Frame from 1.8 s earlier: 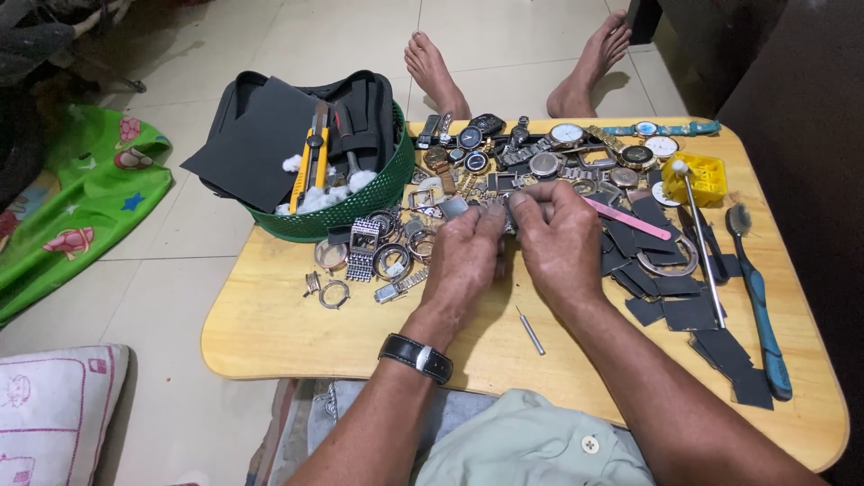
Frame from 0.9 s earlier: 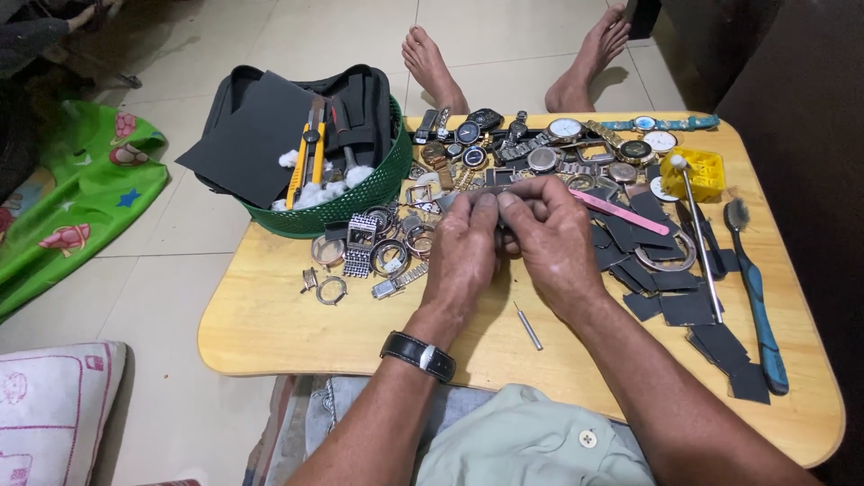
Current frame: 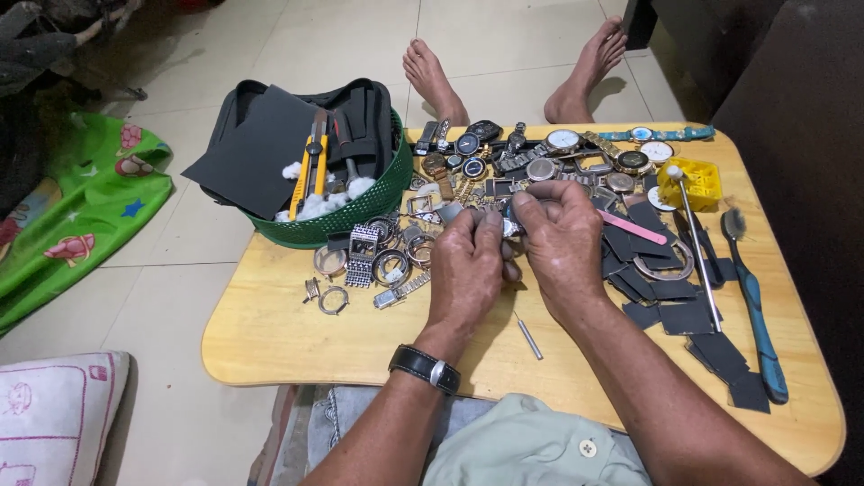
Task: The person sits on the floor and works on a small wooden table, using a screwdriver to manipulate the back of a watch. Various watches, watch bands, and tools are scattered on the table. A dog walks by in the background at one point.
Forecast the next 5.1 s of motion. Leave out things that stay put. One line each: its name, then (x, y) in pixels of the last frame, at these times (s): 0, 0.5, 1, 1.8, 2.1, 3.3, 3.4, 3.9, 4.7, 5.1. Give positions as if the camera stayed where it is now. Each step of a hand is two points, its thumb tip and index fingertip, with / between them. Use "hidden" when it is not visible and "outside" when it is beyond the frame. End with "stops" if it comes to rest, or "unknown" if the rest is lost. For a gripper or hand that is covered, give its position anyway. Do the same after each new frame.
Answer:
left hand: (494, 216)/(507, 233) (485, 212)/(498, 229) (479, 211)/(494, 229) (483, 213)/(498, 225) (481, 210)/(492, 219) (489, 213)/(500, 217) (489, 216)/(503, 213) (504, 214)/(502, 211) (508, 235)/(501, 217) (497, 236)/(503, 232)
right hand: (520, 196)/(531, 185) (512, 203)/(526, 185) (508, 201)/(519, 185) (508, 190)/(518, 182) (505, 199)/(516, 187) (503, 202)/(510, 198) (510, 193)/(514, 193) (506, 193)/(513, 199) (518, 195)/(528, 183) (507, 203)/(519, 186)

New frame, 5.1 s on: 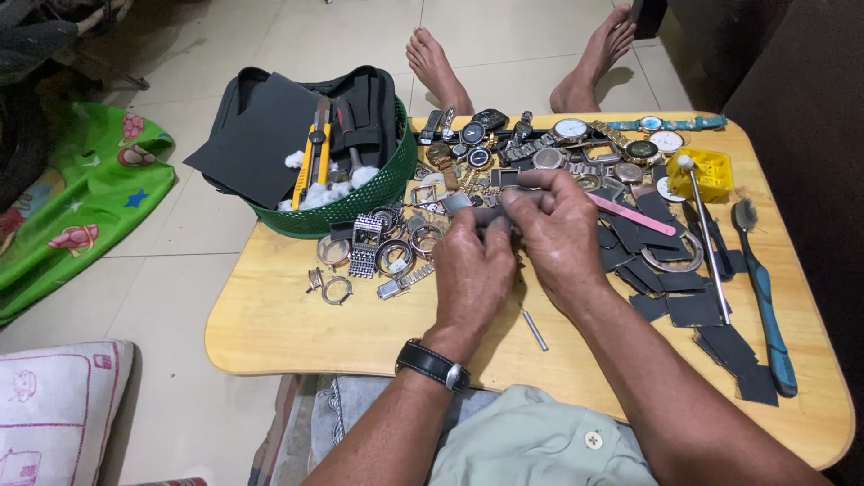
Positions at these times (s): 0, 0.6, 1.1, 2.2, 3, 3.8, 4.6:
left hand: (499, 226)/(505, 221) (494, 224)/(504, 220) (484, 216)/(499, 229) (500, 216)/(513, 224) (502, 232)/(506, 223) (494, 229)/(499, 217) (497, 216)/(495, 198)
right hand: (510, 192)/(522, 175) (518, 190)/(526, 173) (513, 194)/(520, 177) (524, 182)/(533, 173) (508, 199)/(518, 182) (510, 202)/(517, 196) (516, 197)/(517, 189)

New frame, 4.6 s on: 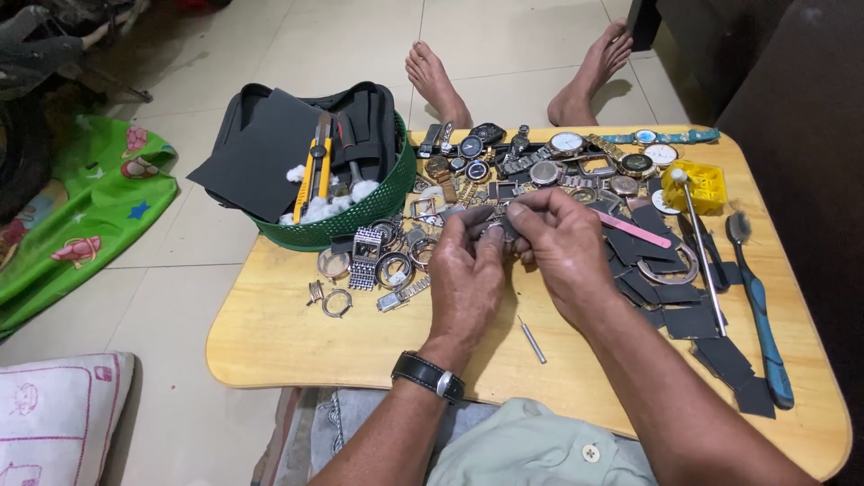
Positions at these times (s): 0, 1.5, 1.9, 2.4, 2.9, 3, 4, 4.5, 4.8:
small dark sandpaper piece: hidden (505, 222) hidden hidden hidden hidden (505, 222) (503, 223) (485, 222)
left hand: (495, 227)/(492, 209) (511, 245)/(513, 232) (513, 253)/(511, 240) (510, 249)/(508, 237) (507, 245)/(509, 237) (508, 245)/(509, 237) (527, 234)/(512, 231) (504, 241)/(502, 232) (510, 243)/(508, 235)
right hand: (513, 208)/(515, 200) (516, 213)/(533, 188) (507, 213)/(512, 201) (507, 212)/(512, 202) (495, 223)/(509, 206) (498, 218)/(510, 208) (512, 209)/(518, 203) (509, 213)/(512, 218) (487, 216)/(495, 210)

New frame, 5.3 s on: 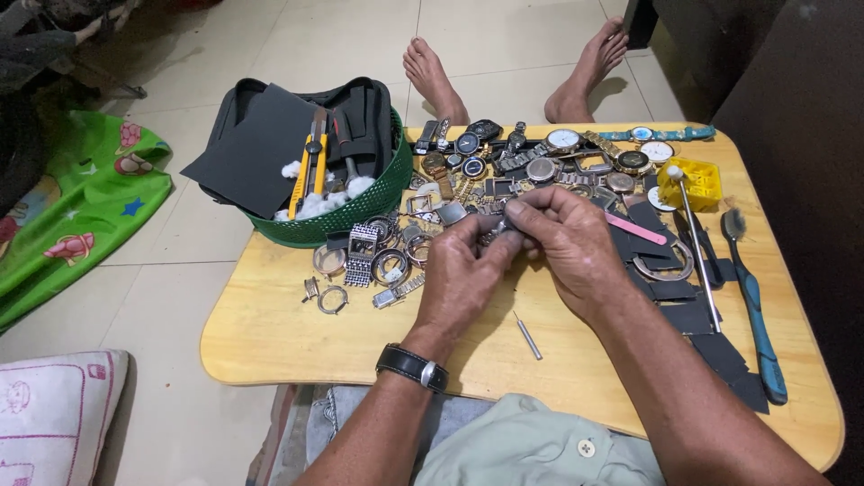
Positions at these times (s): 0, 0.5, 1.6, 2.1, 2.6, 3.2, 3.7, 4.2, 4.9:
small silver watch case: (499, 229) (489, 238) (497, 231) (482, 227) (485, 219) (517, 234) (507, 239) (497, 224) (496, 219)
small dark sandpaper piece: (508, 216) (493, 224) (505, 215) (494, 227) (497, 225) (513, 214) (502, 226) (509, 221) (507, 221)
left hand: (514, 240)/(513, 230) (519, 248)/(515, 237) (516, 237)/(518, 231) (508, 246)/(507, 237) (506, 242)/(503, 235) (527, 250)/(527, 244) (520, 250)/(522, 244) (501, 234)/(508, 230) (492, 220)/(504, 221)
right hand: (510, 203)/(517, 205) (494, 213)/(506, 205) (513, 197)/(522, 194) (490, 216)/(497, 221) (498, 211)/(498, 210) (523, 194)/(527, 185) (501, 212)/(510, 195) (513, 209)/(526, 190) (509, 205)/(519, 186)

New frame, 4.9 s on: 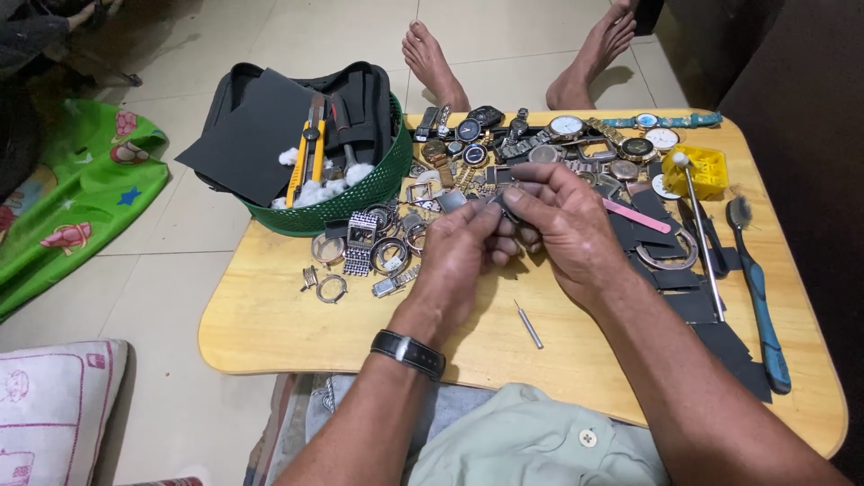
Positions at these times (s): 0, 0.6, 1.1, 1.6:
left hand: (492, 207)/(505, 208) (502, 208)/(515, 210) (503, 222)/(508, 213) (507, 224)/(514, 211)

